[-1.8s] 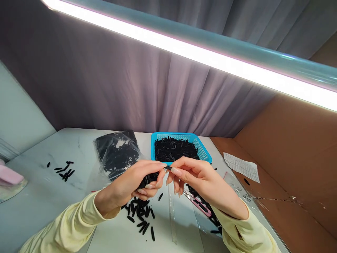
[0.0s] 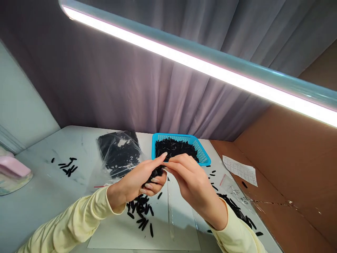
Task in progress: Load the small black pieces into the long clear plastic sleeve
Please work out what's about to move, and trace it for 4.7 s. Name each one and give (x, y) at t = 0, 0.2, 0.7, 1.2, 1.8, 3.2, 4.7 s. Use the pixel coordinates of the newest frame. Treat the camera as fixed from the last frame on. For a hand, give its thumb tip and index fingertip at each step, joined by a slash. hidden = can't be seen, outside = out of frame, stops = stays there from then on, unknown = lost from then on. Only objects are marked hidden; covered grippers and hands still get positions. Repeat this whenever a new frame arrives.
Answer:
handful of small black pieces: (155, 174) (153, 174) (145, 182) (146, 186) (146, 184) (153, 180) (151, 178)
small black piece: hidden (169, 163) (172, 166) (169, 171) (169, 171) (171, 160) (173, 164)
left hand: (168, 155)/(157, 175) (167, 154)/(162, 176) (165, 172)/(172, 163) (162, 177)/(172, 157) (163, 175)/(173, 158) (168, 159)/(172, 168) (168, 165)/(175, 162)
right hand: (172, 167)/(162, 168) (177, 163)/(171, 168) (178, 162)/(173, 172) (176, 172)/(169, 170) (175, 176)/(176, 170) (178, 158)/(173, 163) (174, 164)/(167, 159)

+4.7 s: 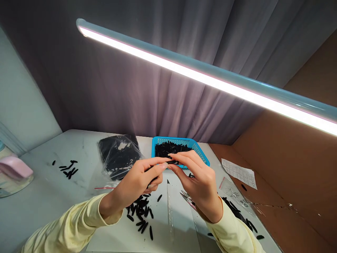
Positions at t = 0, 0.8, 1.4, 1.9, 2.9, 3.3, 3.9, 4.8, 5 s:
small black piece: (172, 162) (169, 163) (177, 151) hidden hidden hidden hidden hidden hidden
left hand: (167, 163)/(174, 161) (166, 166)/(173, 158) (165, 156)/(173, 167) (165, 156)/(162, 172) (161, 159)/(168, 152) (164, 159)/(166, 147) (166, 159)/(166, 148) (161, 163)/(165, 147) (160, 163)/(166, 149)
right hand: (172, 162)/(166, 158) (177, 165)/(166, 159) (181, 151)/(177, 150) (165, 171)/(159, 174) (167, 162)/(167, 165) (167, 160)/(164, 177) (168, 162)/(165, 175) (166, 169)/(165, 167) (166, 172)/(165, 167)

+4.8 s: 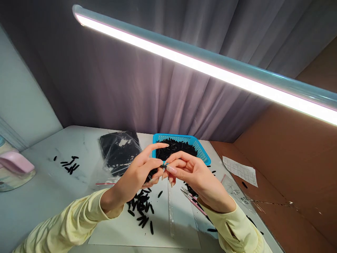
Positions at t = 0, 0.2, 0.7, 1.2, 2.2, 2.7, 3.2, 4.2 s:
handful of small black pieces: (151, 174) (151, 174) (151, 169) (153, 171) (148, 188) (145, 184) stops
small black piece: (164, 167) (164, 167) (176, 153) hidden hidden hidden hidden hidden
left hand: (162, 159)/(167, 143) (162, 160)/(168, 146) (162, 156)/(169, 145) (163, 151)/(169, 144) (158, 173)/(163, 176) (156, 174)/(164, 177) (155, 180)/(160, 172) (153, 181)/(159, 175)
right hand: (168, 166)/(167, 163) (168, 169)/(167, 164) (178, 152)/(178, 150) (166, 161)/(160, 161) (154, 185)/(148, 187) (158, 180)/(154, 184) (161, 175)/(159, 180) (159, 175)/(158, 180)

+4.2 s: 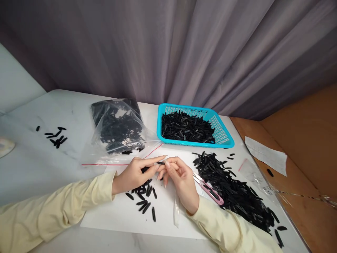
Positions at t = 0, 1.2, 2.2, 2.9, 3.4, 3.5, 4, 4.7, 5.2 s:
left hand: (156, 166)/(164, 157) (156, 166)/(165, 157) (156, 167)/(166, 160) (154, 153)/(164, 151) (154, 152)/(165, 151) (154, 151)/(165, 151) (155, 156)/(164, 152) stops
right hand: (166, 161)/(164, 166) (165, 164)/(165, 166) (164, 165)/(163, 167) (187, 157)/(182, 161) (152, 168)/(146, 161) (154, 169)/(145, 164) (159, 169)/(149, 165) (160, 166)/(154, 169) (159, 162)/(158, 172)

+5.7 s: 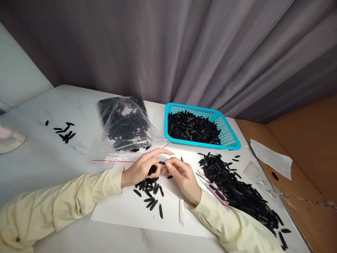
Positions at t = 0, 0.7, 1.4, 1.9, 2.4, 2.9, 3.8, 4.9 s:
small black piece: (162, 162) (162, 162) (180, 143) hidden hidden hidden hidden hidden
small black piece: hidden hidden hidden hidden hidden hidden (161, 163) (170, 158)
left hand: (162, 158)/(172, 155) (163, 157)/(172, 154) (161, 153)/(169, 152) (161, 152)/(169, 153) (161, 158)/(169, 162) (162, 158)/(169, 161) (164, 153)/(169, 154) (166, 155)/(169, 151)
right hand: (167, 162)/(164, 170) (166, 164)/(164, 168) (186, 150)/(182, 150) (167, 164)/(164, 163) (154, 175)/(155, 173) (160, 172)/(157, 173) (166, 164)/(163, 168) (167, 162)/(167, 155)

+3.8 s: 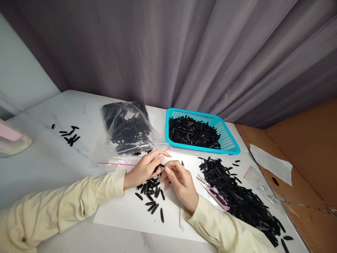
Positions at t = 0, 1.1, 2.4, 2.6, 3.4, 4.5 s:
small black piece: (162, 166) (171, 162) (171, 162) (170, 162) (169, 160) hidden
right hand: (167, 168)/(165, 171) (169, 165)/(168, 159) (176, 161)/(176, 160) (176, 162)/(176, 159) (175, 159)/(175, 160) (180, 156)/(174, 151)

